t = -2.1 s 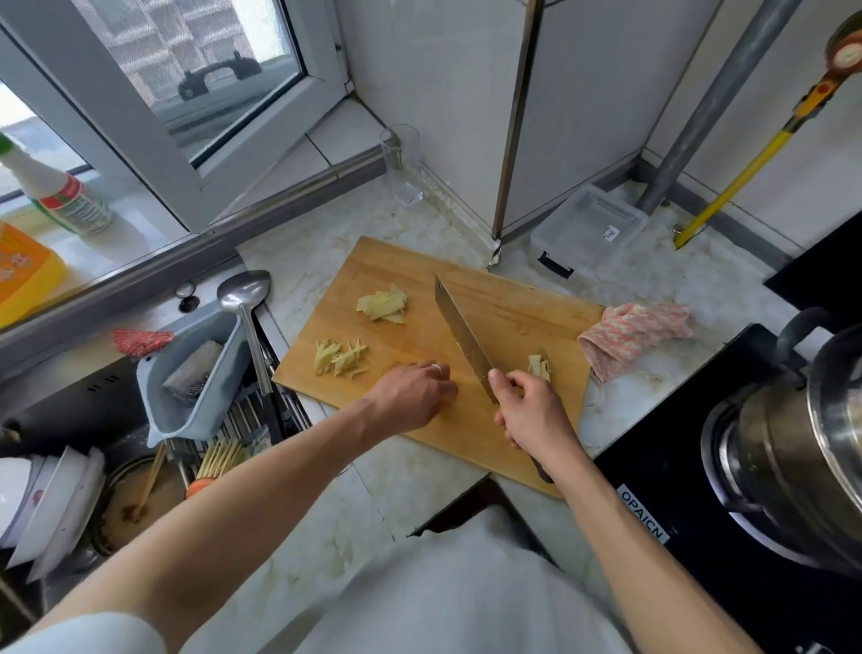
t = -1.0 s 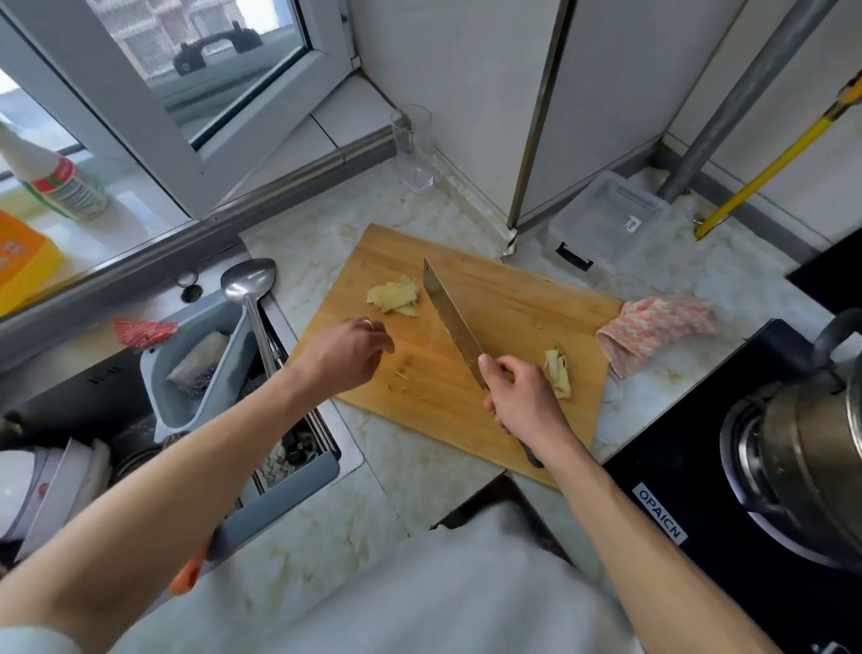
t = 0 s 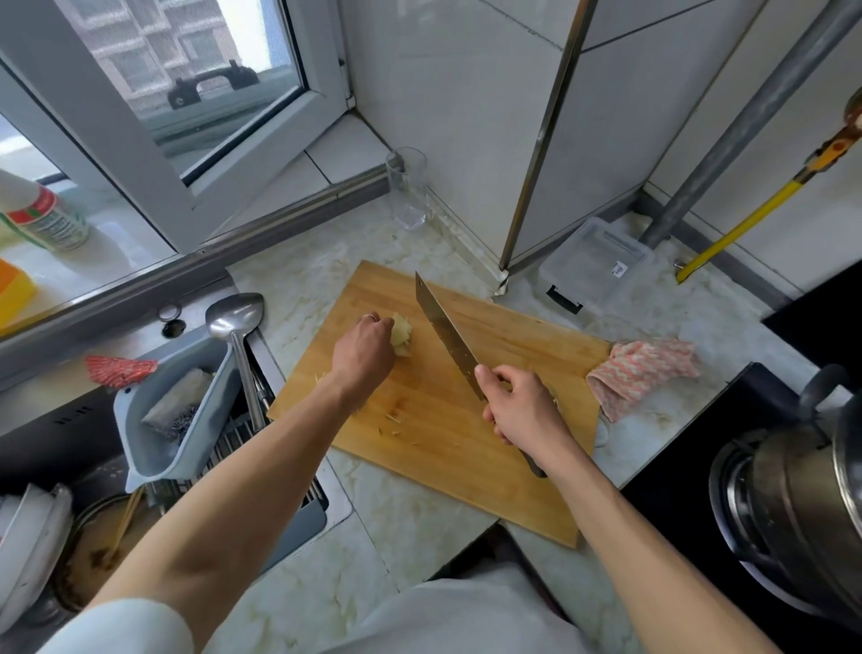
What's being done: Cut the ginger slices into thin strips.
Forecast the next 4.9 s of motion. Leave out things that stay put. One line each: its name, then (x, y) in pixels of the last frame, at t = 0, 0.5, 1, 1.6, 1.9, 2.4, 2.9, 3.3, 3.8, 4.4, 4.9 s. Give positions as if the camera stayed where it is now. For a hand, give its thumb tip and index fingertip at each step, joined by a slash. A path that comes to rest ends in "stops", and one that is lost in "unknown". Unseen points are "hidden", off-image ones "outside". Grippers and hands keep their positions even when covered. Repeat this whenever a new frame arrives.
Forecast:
kitchen knife with black handle: (459, 351) (471, 365) (493, 375) (487, 374) (487, 381) (495, 404) (470, 407) (468, 405) (467, 404) (487, 399) (484, 401)
long pale yellow ginger slice: hidden (393, 339) (446, 408) stops
small pale yellow ginger slice: hidden hidden (381, 334) (388, 329) (418, 387) (449, 398) (441, 406) (447, 408) (446, 406) (443, 411) (439, 409)
left hand: (374, 343)/(385, 331) (384, 350)/(392, 343) (425, 388)/(423, 393) (386, 333)/(377, 323) (409, 390)/(408, 384) (442, 405)/(433, 397) (440, 417)/(438, 418) (435, 422)/(446, 403) (431, 418)/(442, 405) (421, 411)/(435, 405) (429, 394)/(432, 380)
right hand: (479, 363)/(476, 388) (490, 379)/(482, 404) (511, 392)/(502, 416) (504, 390)/(497, 416) (504, 396)/(497, 420) (514, 424)/(509, 452) (499, 424)/(501, 449) (495, 424)/(495, 441) (494, 421)/(498, 449) (508, 419)/(504, 444) (506, 422)/(504, 449)

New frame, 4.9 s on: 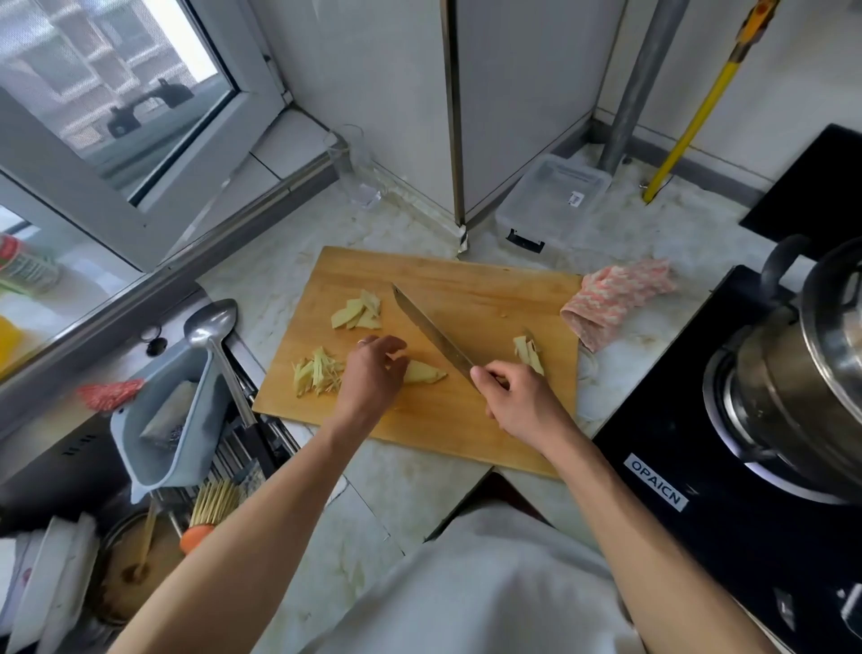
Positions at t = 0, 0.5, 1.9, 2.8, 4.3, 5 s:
kitchen knife with black handle: (450, 351) (434, 364) (411, 387) (423, 377) (418, 372) (410, 387)
left hand: (402, 357)/(404, 345) (406, 389)/(417, 377) (400, 429)/(422, 400) (393, 421)/(412, 395) (389, 424)/(414, 397) (416, 420)/(414, 397)
right hand: (474, 366)/(480, 394) (462, 370)/(477, 398) (437, 388)/(440, 397) (456, 378)/(470, 404) (449, 372)/(450, 387) (444, 401)/(449, 407)

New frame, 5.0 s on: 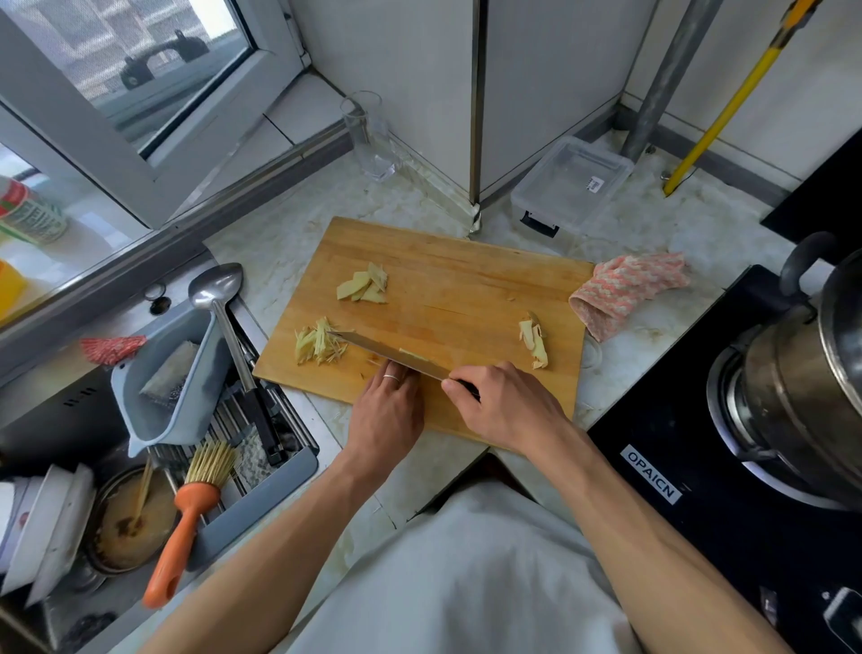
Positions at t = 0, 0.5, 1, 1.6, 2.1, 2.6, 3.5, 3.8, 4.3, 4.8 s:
left hand: (415, 396)/(415, 374) (416, 394)/(415, 377) (416, 393)/(416, 378) (413, 390)/(416, 383) (414, 391)/(418, 388) (414, 392)/(420, 389) (414, 395)/(418, 391) stops

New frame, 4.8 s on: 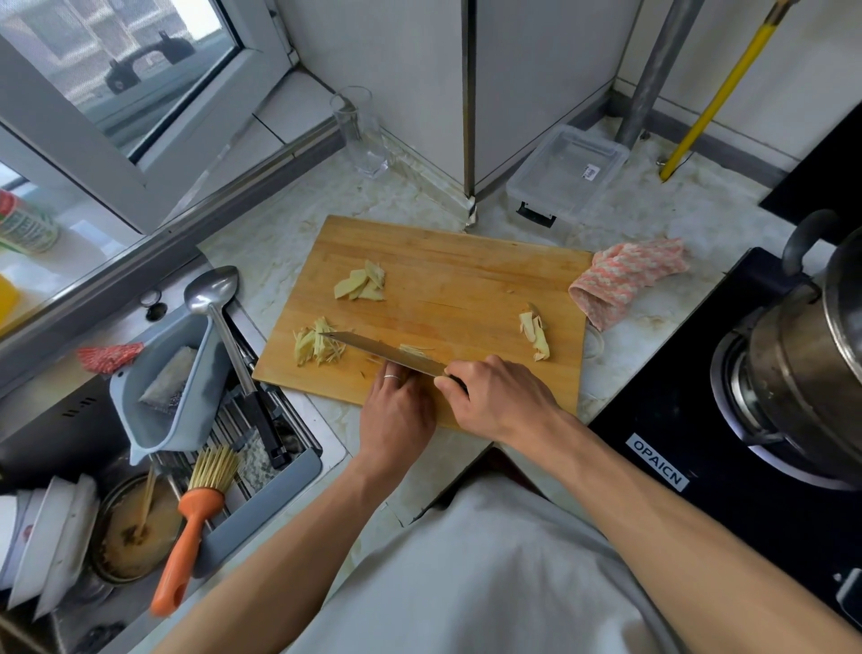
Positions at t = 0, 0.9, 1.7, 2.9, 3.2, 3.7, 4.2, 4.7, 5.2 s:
right hand: (437, 374)/(456, 386) (437, 373)/(456, 386) (429, 370)/(449, 392) (441, 368)/(474, 396) (442, 367)/(483, 397) (435, 366)/(473, 395) (432, 367)/(455, 386) (433, 366)/(467, 395) (441, 367)/(469, 393)

